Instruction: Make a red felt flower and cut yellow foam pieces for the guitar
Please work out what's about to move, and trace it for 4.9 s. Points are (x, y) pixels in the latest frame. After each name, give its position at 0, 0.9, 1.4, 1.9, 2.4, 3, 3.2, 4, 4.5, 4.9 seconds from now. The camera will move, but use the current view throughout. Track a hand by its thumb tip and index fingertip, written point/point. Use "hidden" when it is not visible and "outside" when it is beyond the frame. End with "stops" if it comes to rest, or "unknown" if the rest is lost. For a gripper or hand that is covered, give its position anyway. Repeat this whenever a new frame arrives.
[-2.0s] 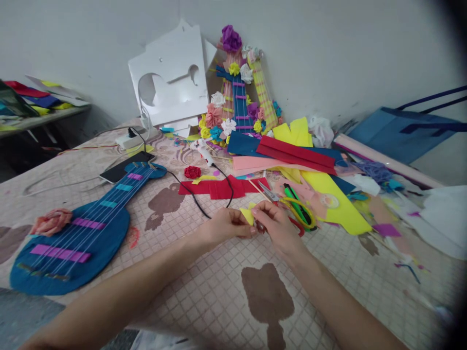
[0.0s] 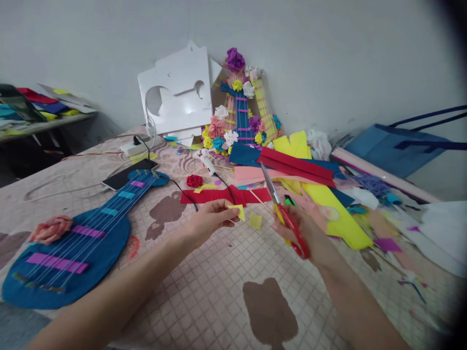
red and yellow scissors: (283, 214) (265, 219) (255, 231) (250, 238) (247, 235) stops
small yellow foam piece: (239, 211) (245, 220) (229, 200) (224, 193) stops
left hand: (243, 210)/(234, 214) (250, 222)/(242, 224) (234, 201)/(226, 205) (228, 193)/(226, 195) (226, 192)/(224, 194) (225, 192)/(222, 195) (225, 191)/(223, 194) (225, 191)/(224, 193) (227, 193)/(226, 194) (228, 194)/(228, 195)
right hand: (272, 225)/(279, 216) (250, 227)/(259, 220) (254, 232)/(249, 238) (243, 241)/(248, 245) (240, 243)/(248, 245) stops

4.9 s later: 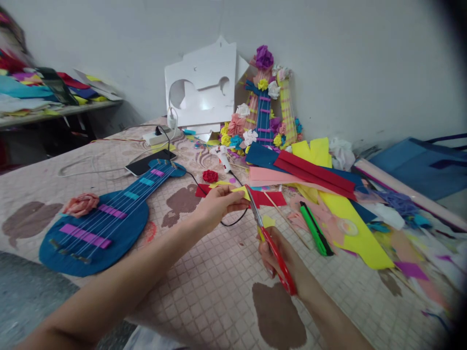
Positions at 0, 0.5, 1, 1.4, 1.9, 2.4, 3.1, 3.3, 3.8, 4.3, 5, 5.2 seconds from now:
red and yellow scissors: (266, 235) (266, 236) (277, 229) (285, 223) (280, 225) (267, 238) (264, 238) stops
small yellow foam piece: (242, 191) (242, 191) (250, 205) (259, 230) (261, 224) (242, 191) stops
left hand: (248, 192)/(247, 194) (248, 193)/(247, 194) (257, 205)/(248, 208) (270, 234)/(259, 234) (266, 227)/(258, 228) (248, 192)/(241, 194) (246, 190)/(240, 192) stops
right hand: (255, 242)/(262, 243) (257, 241)/(262, 242) (271, 229)/(270, 237) (269, 230)/(276, 226) (263, 230)/(275, 227) (259, 243)/(260, 245) (254, 244)/(256, 246) stops

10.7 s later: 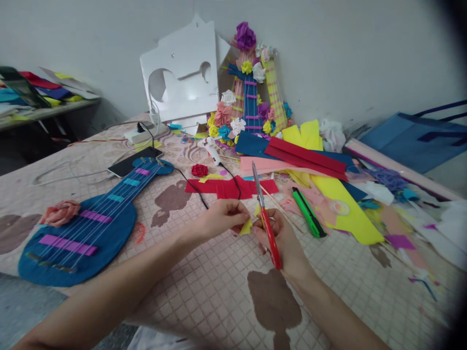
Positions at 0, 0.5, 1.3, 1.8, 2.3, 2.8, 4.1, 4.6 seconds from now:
red and yellow scissors: (266, 220) (274, 214) (280, 212) (282, 211) (294, 202) (281, 208) (290, 210) (290, 210)
small yellow foam piece: (246, 227) (252, 216) (258, 219) (255, 221) (250, 214) (251, 217) (255, 225) (253, 230)
right hand: (250, 228)/(264, 219) (258, 219)/(267, 219) (260, 222)/(271, 215) (263, 220)/(270, 218) (283, 206)/(292, 204) (284, 208)/(284, 204) (261, 218)/(264, 228) (259, 223)/(260, 216)

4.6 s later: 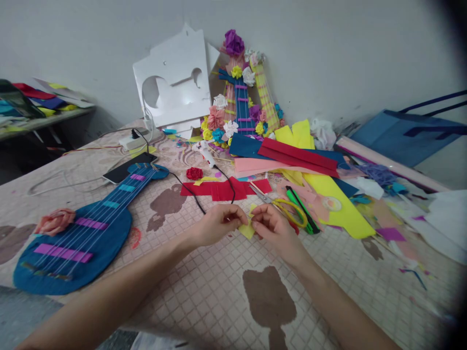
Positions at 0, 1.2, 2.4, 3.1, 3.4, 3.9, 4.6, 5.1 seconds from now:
small yellow foam piece: (247, 229) (248, 217) (247, 217) (247, 219) (246, 218) (250, 216) (248, 215) (250, 222)
left hand: (241, 224)/(246, 226) (250, 222)/(242, 220) (249, 220)/(244, 213) (252, 223)/(247, 218) (255, 229)/(248, 218) (247, 208)/(244, 216) (250, 215)/(242, 220) (253, 220)/(244, 226)
right hand: (252, 223)/(253, 216) (250, 221)/(253, 222) (250, 221)/(250, 225) (249, 221)/(251, 225) (253, 219)/(253, 223) (255, 215)/(258, 221) (249, 221)/(253, 227) (252, 221)/(252, 224)

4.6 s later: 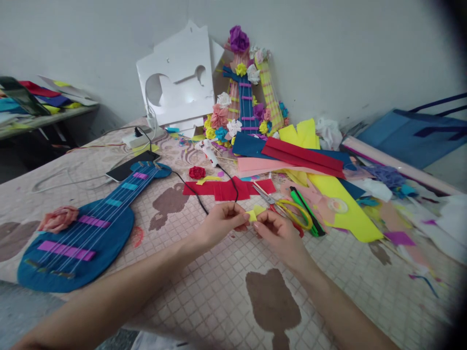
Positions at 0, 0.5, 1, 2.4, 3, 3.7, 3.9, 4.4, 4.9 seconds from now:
red and yellow scissors: (286, 209) (286, 209) (286, 209) (286, 209) (286, 209) (280, 210) (279, 209) (296, 202) (282, 211)
small yellow foam piece: (252, 216) (254, 223) (256, 222) (229, 197) (243, 216) (246, 214) (244, 212) (244, 212) (254, 227)
left hand: (254, 216)/(246, 221) (257, 222)/(248, 227) (254, 215)/(248, 222) (228, 195)/(226, 194) (242, 213)/(241, 211) (251, 217)/(244, 221) (249, 214)/(242, 217) (248, 214)/(242, 218) (262, 231)/(249, 231)
right hand: (253, 222)/(257, 228) (256, 223)/(256, 226) (257, 220)/(260, 227) (269, 217)/(264, 215) (264, 213)/(259, 209) (274, 210)/(279, 211) (278, 215)/(286, 210) (291, 200)/(286, 203) (258, 222)/(266, 219)

